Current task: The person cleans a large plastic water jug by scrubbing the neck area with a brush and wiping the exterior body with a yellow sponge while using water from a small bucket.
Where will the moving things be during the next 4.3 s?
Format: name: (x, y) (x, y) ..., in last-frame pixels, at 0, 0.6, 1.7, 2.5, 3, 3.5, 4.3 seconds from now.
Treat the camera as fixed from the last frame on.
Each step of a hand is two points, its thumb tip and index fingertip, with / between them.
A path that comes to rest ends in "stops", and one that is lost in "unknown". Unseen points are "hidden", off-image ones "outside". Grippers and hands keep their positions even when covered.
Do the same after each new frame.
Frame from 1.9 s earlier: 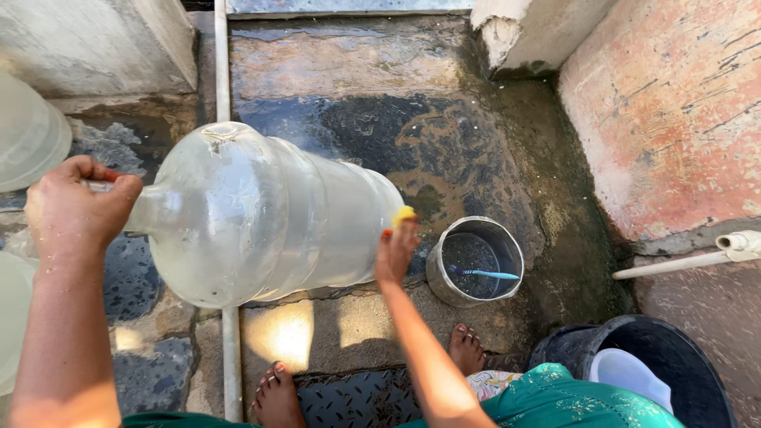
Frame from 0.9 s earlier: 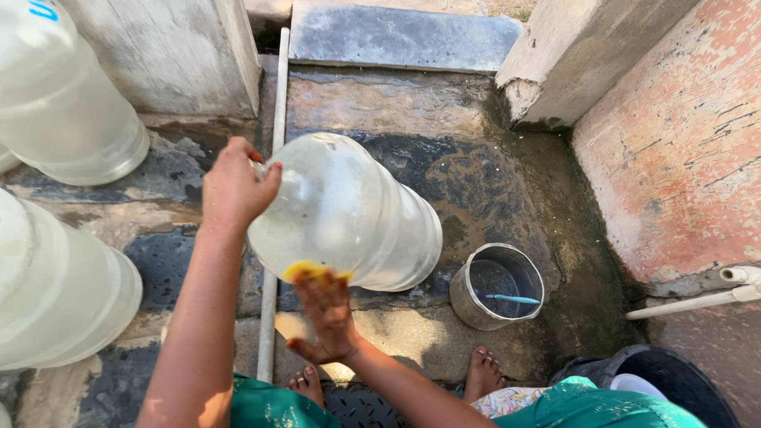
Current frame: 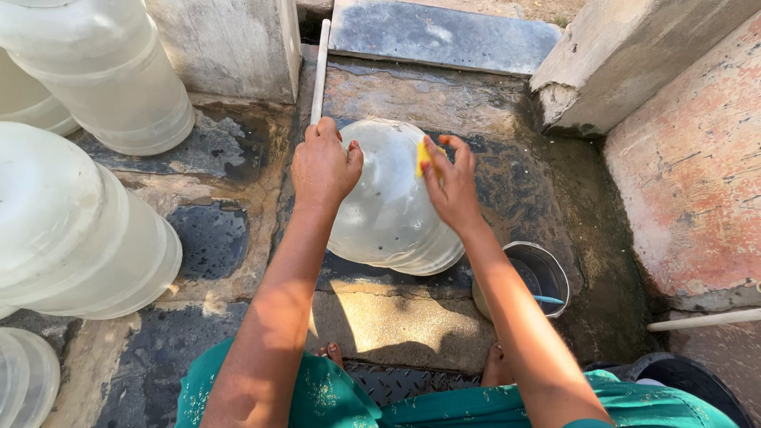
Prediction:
large clear plastic water jug: (388, 196) (394, 191) (376, 182) (370, 193) (368, 204) (365, 199) (368, 204)
yellow sponge: (426, 156) (403, 205) (417, 199) (463, 203) (466, 213) (468, 222) hidden
left hand: (354, 146)/(332, 140) (339, 144)/(319, 139) (301, 136)/(282, 134) (291, 137)/(271, 142) (281, 148)/(265, 148) (277, 145)/(257, 148) (279, 141)/(259, 143)
right hand: (423, 168)/(423, 143) (386, 234)/(386, 201) (411, 237)/(411, 195) (487, 203)/(460, 197) (484, 216)/(460, 221) (496, 222)/(471, 213) (488, 249)/(445, 246)

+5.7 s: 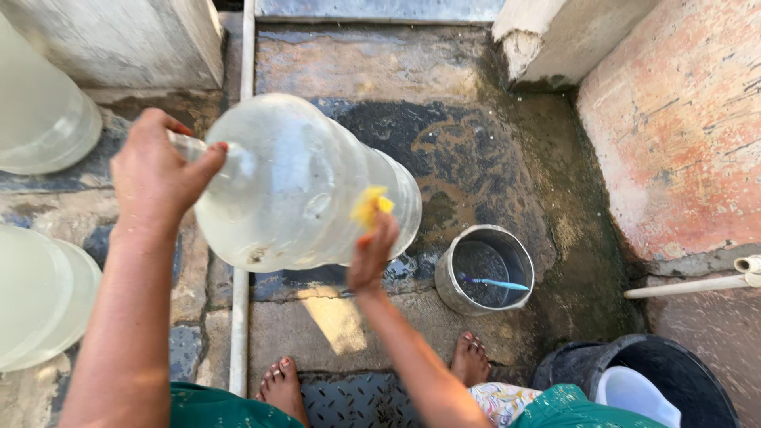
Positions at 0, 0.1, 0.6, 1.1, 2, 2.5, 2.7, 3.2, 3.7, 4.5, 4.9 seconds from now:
large clear plastic water jug: (302, 190) (300, 192) (298, 197) (297, 201) (290, 188) (292, 187) (290, 185) (298, 206) (294, 205) (291, 208) (286, 198)
yellow sponge: (372, 207) (389, 186) (291, 267) (289, 193) (338, 193) (353, 184) (386, 192) (427, 218) (348, 193) (424, 248) (384, 202)
left hand: (223, 152)/(179, 137) (225, 157)/(180, 135) (229, 152)/(180, 134) (240, 155)/(202, 143) (197, 161)/(157, 152) (193, 165)/(150, 156) (189, 166)/(148, 160) (182, 159)/(152, 163) (162, 160)/(137, 165) (151, 166)/(138, 166) (146, 160)/(127, 164)
right hand: (368, 239)/(375, 203) (392, 199)/(386, 195) (259, 312)/(278, 255) (247, 270)/(267, 205) (323, 251)/(336, 201) (339, 242)/(351, 192) (361, 220)/(384, 192) (465, 224)/(423, 219) (352, 227)/(355, 199) (440, 249)/(416, 238) (383, 217)/(387, 202)

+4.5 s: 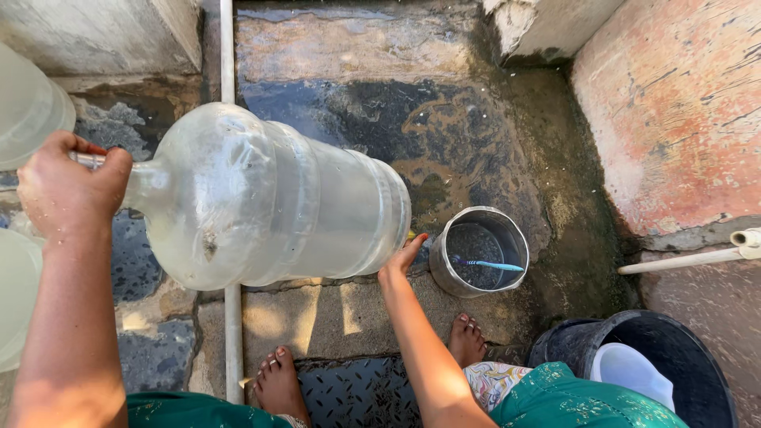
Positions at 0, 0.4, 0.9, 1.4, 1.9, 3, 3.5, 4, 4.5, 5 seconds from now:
large clear plastic water jug: (269, 202) (262, 192) (268, 193) (276, 195) (279, 205) (285, 208) (283, 215) (293, 203) (280, 186) (268, 188)
yellow sponge: (411, 235) (366, 192) (377, 232) (360, 191) (322, 140) (319, 139) (322, 181) (347, 219) (333, 192) (398, 193)
left hand: (110, 165)/(96, 166) (104, 159)/(83, 164) (106, 157)/(89, 161) (123, 156)/(108, 162) (155, 155)/(127, 158) (220, 154)/(185, 144) (231, 163)/(194, 146) (216, 159)/(178, 148) (169, 152)/(135, 142) (137, 166)/(104, 162)
right hand: (427, 236)/(403, 225) (365, 208)/(369, 192) (346, 252)/(376, 225) (335, 222)/(354, 188) (337, 158)/(323, 139) (308, 176)/(319, 128) (278, 246)/(306, 181) (304, 290)/(343, 222) (313, 265)/(327, 200) (378, 216)/(391, 200)

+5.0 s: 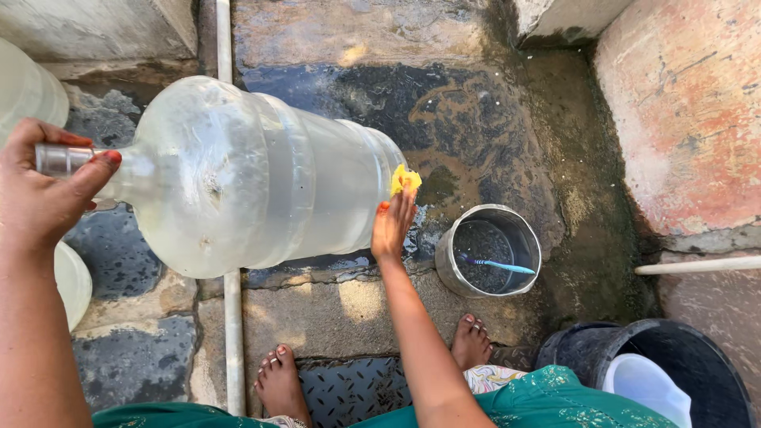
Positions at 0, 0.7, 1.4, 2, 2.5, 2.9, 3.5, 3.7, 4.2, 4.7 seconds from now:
large clear plastic water jug: (262, 178) (258, 186) (260, 187) (254, 197) (248, 199) (250, 208) (253, 190) (251, 187) (261, 178) (258, 178)
yellow sponge: (404, 181) (377, 162) (360, 173) (325, 132) (248, 194) (205, 274) (360, 199) (294, 204) (317, 171) (301, 168)
left hand: (116, 158)/(82, 154) (94, 146)/(59, 151) (91, 150)/(49, 153) (122, 156)/(91, 151) (141, 165)/(103, 157) (149, 163)/(106, 156) (139, 157)/(100, 148) (131, 157)/(91, 150) (119, 151)/(82, 143) (107, 140)/(71, 141)
right hand: (383, 205)/(398, 188) (382, 179)/(375, 152) (338, 197)/(351, 172) (344, 141)/(340, 130) (227, 258)/(246, 189) (183, 363)/(183, 277) (334, 244)/(357, 198) (275, 280)/(297, 207) (305, 241)/(320, 178) (427, 202)/(394, 194)

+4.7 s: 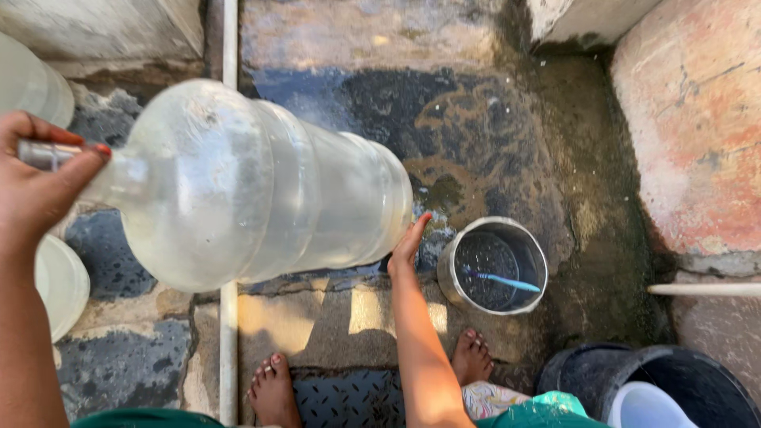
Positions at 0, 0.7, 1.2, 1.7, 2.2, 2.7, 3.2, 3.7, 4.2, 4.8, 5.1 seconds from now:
large clear plastic water jug: (259, 190) (255, 188) (259, 189) (284, 200) (280, 191) (279, 184) (266, 180) (267, 180) (264, 176) stops
yellow sponge: (300, 184) (271, 181) (410, 187) (297, 101) (325, 190) (335, 236) (380, 204) (422, 193) (409, 201) (387, 179) (295, 215)
left hand: (106, 151)/(71, 151) (99, 144)/(89, 150) (96, 149)/(68, 143) (177, 173)/(130, 139) (173, 170)/(122, 151) (171, 160)/(124, 147) (153, 154)/(106, 145) (139, 158)/(98, 153) (131, 149)/(90, 139) (130, 136)/(89, 125) (142, 141)/(101, 135)
right hand: (432, 216)/(399, 206) (276, 258)/(284, 182) (395, 204)/(391, 196) (336, 113)/(306, 92) (298, 244)/(323, 201) (297, 298)/(326, 234) (359, 240)/(376, 211) (439, 199)/(423, 190) (387, 212)/(410, 200) (380, 197)/(385, 172) (298, 250)/(311, 198)

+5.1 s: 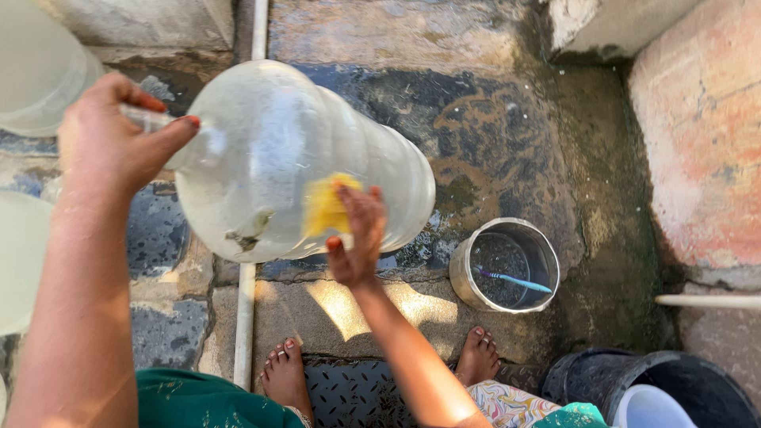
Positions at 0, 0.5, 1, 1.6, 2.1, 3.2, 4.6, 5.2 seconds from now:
large clear plastic water jug: (297, 166) (289, 186) (271, 219) (286, 208) (296, 198) (316, 174) (303, 170) (313, 171)
yellow sponge: (331, 204) (315, 186) (315, 130) (325, 227) (355, 199) (441, 221) (421, 221) (419, 187)
left hand: (191, 123)/(151, 115) (226, 138)/(179, 117) (250, 157)/(208, 132) (249, 143)/(208, 125) (239, 151)/(200, 134) (187, 127)/(159, 126) (170, 130)/(151, 125) (207, 115)/(152, 104)
right hand: (334, 238)/(345, 190) (268, 283)/(297, 184) (317, 161)/(304, 116) (284, 300)/(293, 243) (330, 264)/(349, 189) (462, 217)/(431, 207) (413, 229)/(419, 218) (411, 191)/(416, 173)

